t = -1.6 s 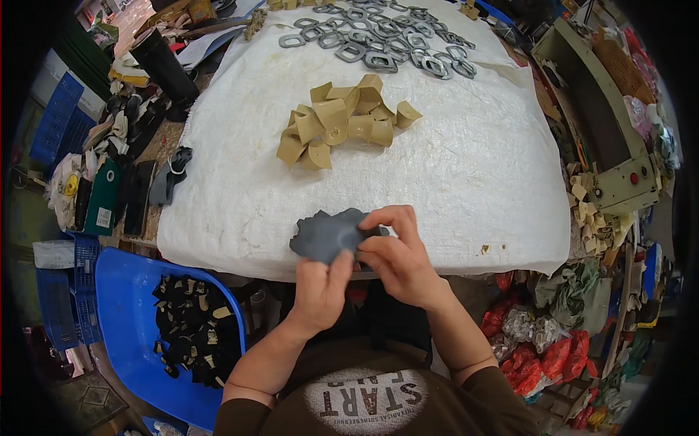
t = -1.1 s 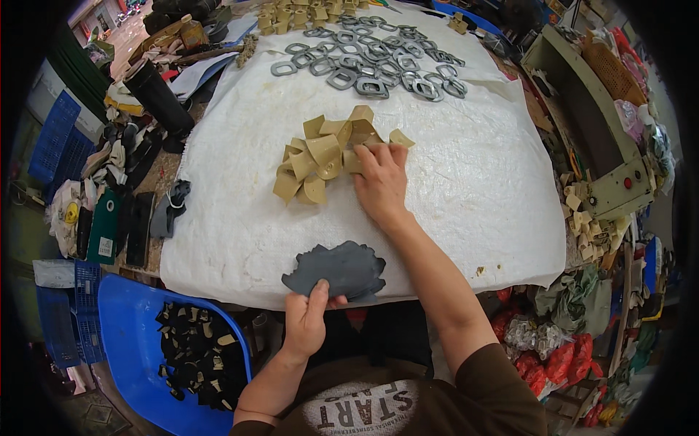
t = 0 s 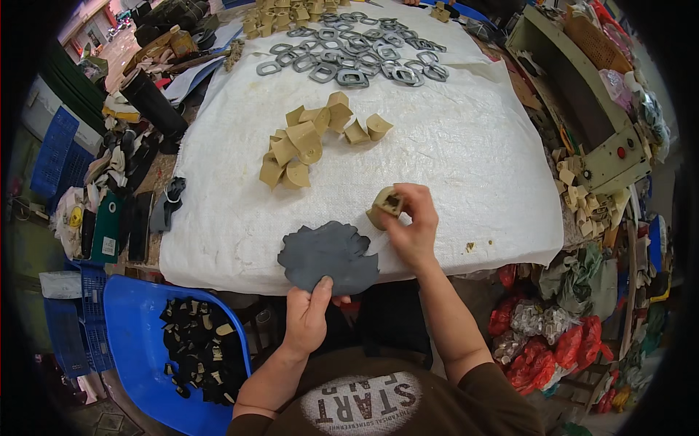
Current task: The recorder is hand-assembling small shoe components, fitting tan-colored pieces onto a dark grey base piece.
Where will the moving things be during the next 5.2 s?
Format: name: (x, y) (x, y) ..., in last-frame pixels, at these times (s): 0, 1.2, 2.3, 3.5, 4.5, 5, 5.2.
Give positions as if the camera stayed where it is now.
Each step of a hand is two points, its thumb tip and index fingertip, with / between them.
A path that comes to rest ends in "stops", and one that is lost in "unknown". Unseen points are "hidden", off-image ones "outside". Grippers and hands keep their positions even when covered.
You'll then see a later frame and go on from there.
tan plastic shoe heel: (390, 202) (370, 300) (362, 288) (379, 297) (356, 299) (352, 293) (350, 290)
dark grey heel cover: (333, 272) (338, 282) (342, 291) (368, 296) (368, 299) (366, 293) (362, 293)
left hand: (325, 280)/(347, 284) (330, 288)/(350, 262) (337, 292)/(349, 270) (368, 303)/(375, 285) (363, 314)/(361, 289) (362, 304)/(356, 271) (363, 299)/(355, 281)
right hand: (388, 208)/(396, 182) (367, 326)/(384, 279) (364, 309)/(368, 282) (371, 325)/(375, 288) (366, 337)/(358, 299) (372, 294)/(371, 285) (370, 292)/(368, 290)

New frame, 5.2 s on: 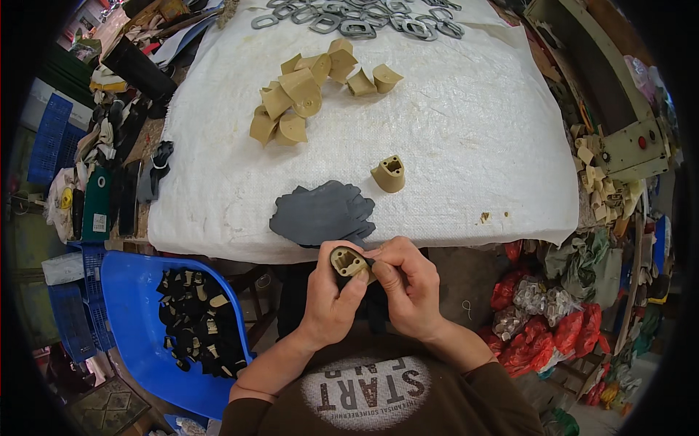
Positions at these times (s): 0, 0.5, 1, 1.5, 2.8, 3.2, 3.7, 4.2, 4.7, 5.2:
tan plastic shoe heel: (351, 265) (349, 253) (360, 268) (359, 264) (378, 290) (370, 274) (363, 253) (357, 269) (367, 289) (347, 278)
dark grey heel cover: (365, 265) (361, 252) (362, 255) (364, 258) (366, 285) (360, 272) (367, 239) (354, 256) (356, 278) (345, 266)
left hand: (365, 272)/(357, 251) (347, 261)/(346, 230) (358, 273)/(361, 226) (339, 243)/(380, 237) (374, 301)/(386, 260) (363, 291)/(377, 249) (376, 282)/(356, 232) (356, 274)/(355, 229) (368, 288)/(377, 254) (341, 272)/(353, 252)
right hand: (374, 265)/(372, 262) (377, 285)/(365, 255) (374, 285)/(359, 239) (373, 281)/(368, 265) (378, 255)/(362, 263) (374, 266)/(352, 265) (371, 262)/(371, 220) (379, 266)/(370, 233) (367, 272)/(357, 273) (352, 282)/(340, 248)

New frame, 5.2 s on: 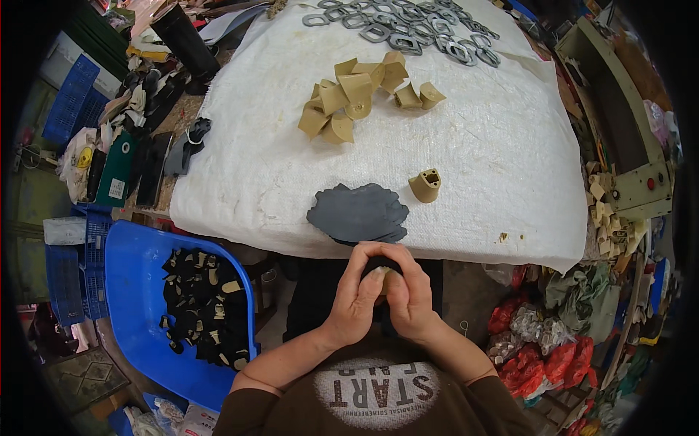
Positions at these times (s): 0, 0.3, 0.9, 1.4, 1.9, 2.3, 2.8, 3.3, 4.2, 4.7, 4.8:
tan plastic shoe heel: (381, 276) (288, 275) hidden hidden hidden hidden hidden hidden hidden hidden hidden
tan plastic shoe heel: (425, 185) (425, 185) (425, 185) (425, 185) (425, 185) (425, 185) (425, 185) (425, 185) (456, 197) (406, 273) (402, 273)
dark grey heel cover: (380, 264) (284, 264) hidden hidden hidden hidden hidden hidden hidden hidden hidden
dark grey heel cover: (357, 213) (357, 213) (346, 212) (346, 210) (348, 202) (350, 201) (378, 220) (358, 231) (365, 240) (367, 249) (364, 249)
left hand: (376, 269)/(387, 252) (273, 273)/(276, 249) (294, 264)/(299, 255) (324, 246)/(332, 238) (348, 245)/(356, 232) (339, 237)/(346, 212) (361, 244)/(358, 214) (362, 241)/(370, 221) (345, 235)/(370, 219) (365, 256)/(388, 230) (365, 257)/(387, 231)
right hand: (387, 279)/(379, 246) (383, 250)/(386, 224) (364, 223)/(366, 216) (362, 221)/(368, 215) (367, 213)/(369, 210) (371, 211)/(373, 211) (414, 229)/(417, 226) (388, 246)/(394, 236) (454, 210)/(470, 182) (395, 294)/(420, 252) (394, 295)/(417, 255)

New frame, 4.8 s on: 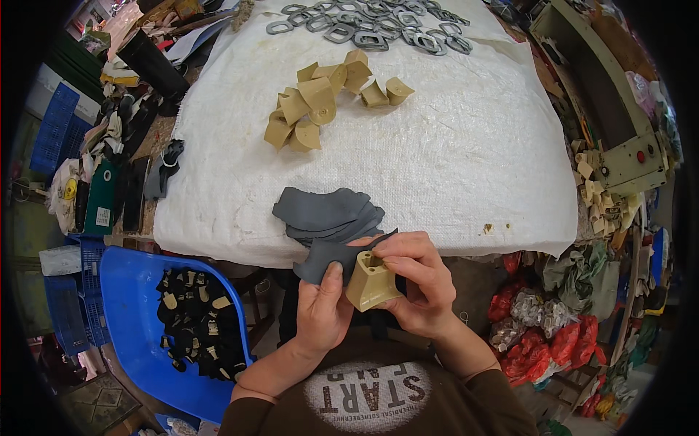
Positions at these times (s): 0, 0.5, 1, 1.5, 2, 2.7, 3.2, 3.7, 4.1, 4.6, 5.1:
tan plastic shoe heel: (371, 281) (371, 271) (375, 264) (375, 268) (381, 272) (391, 274) (352, 265) (361, 267) (347, 258) (365, 270) (364, 272)
dark grey heel cover: (335, 258) (335, 261) (357, 261) (357, 271) (365, 273) (374, 274) (369, 254) (364, 260) (358, 256) (367, 259) (371, 262)
left hand: (336, 266)/(357, 237) (335, 271)/(350, 238) (353, 269)/(362, 237) (347, 269)/(378, 252) (353, 269)/(365, 248) (360, 303)/(353, 261) (354, 276)/(357, 248) (374, 278)/(360, 251) (350, 266)/(351, 235) (369, 279)/(376, 237) (356, 260)/(386, 253)
right hand: (369, 302)/(386, 261) (366, 287)/(386, 250) (378, 279)/(380, 258) (376, 287)/(381, 255) (376, 291)/(383, 257) (381, 298)/(386, 260) (391, 279)/(397, 249) (381, 268)/(379, 260) (382, 286)/(376, 255) (377, 285)/(365, 239) (373, 297)/(374, 281)

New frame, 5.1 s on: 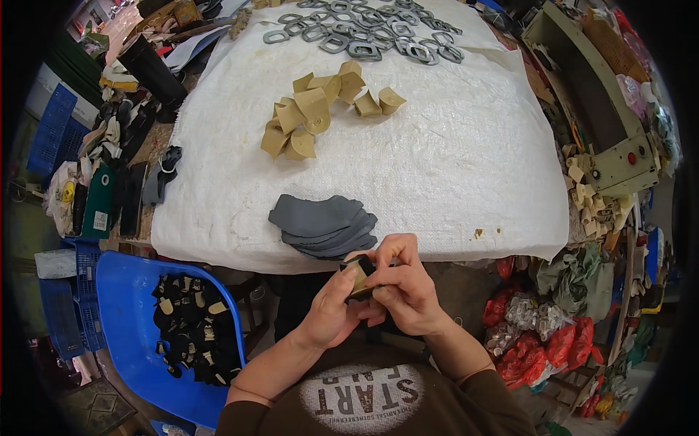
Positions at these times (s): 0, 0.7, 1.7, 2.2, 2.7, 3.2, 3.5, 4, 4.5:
tan plastic shoe heel: (358, 276) (358, 283) (359, 276) (376, 252) (358, 282) (369, 295) (360, 282) (220, 285) hidden
dark grey heel cover: (365, 266) (347, 272) (351, 273) (363, 252) (353, 267) (359, 284) (358, 266) (216, 275) hidden
left hand: (350, 264)/(380, 258) (353, 278)/(366, 256) (368, 296)/(359, 236) (363, 280)/(341, 228) (357, 286)/(361, 244) (371, 293)/(376, 262) (350, 276)/(360, 254) (207, 287)/(208, 269) (217, 290)/(204, 273)
right hand: (367, 299)/(368, 284) (359, 305)/(341, 260) (362, 274)/(350, 255) (384, 260)/(374, 228) (386, 259)/(372, 242) (364, 282)/(347, 278) (373, 278)/(351, 258) (341, 249)/(339, 230) (322, 221)/(323, 210)

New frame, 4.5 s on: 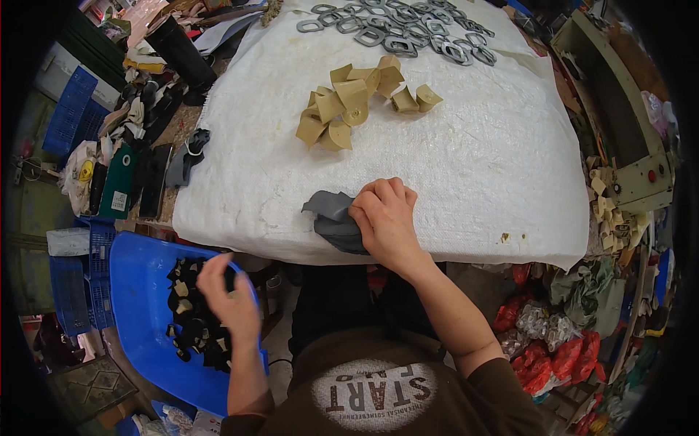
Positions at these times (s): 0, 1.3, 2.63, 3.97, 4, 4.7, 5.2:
tan plastic shoe heel: (427, 98) (427, 98) (466, 177) (396, 279) (395, 280) (398, 267) (397, 263)
dark grey heel cover: (334, 206) (354, 232) (426, 181) (355, 255) (355, 256) (357, 261) (371, 261)
left hand: (237, 279)/(226, 261) (339, 230)/(362, 217) (429, 185)/(436, 169) (355, 262)/(383, 232) (356, 263)/(384, 232) (361, 272)/(377, 235) (371, 273)/(374, 243)
right hand: (352, 215)/(353, 203) (395, 118)/(420, 86) (441, 199)/(461, 158) (382, 294)/(408, 260) (382, 294)/(408, 260) (385, 280)/(409, 247) (401, 282)/(402, 253)

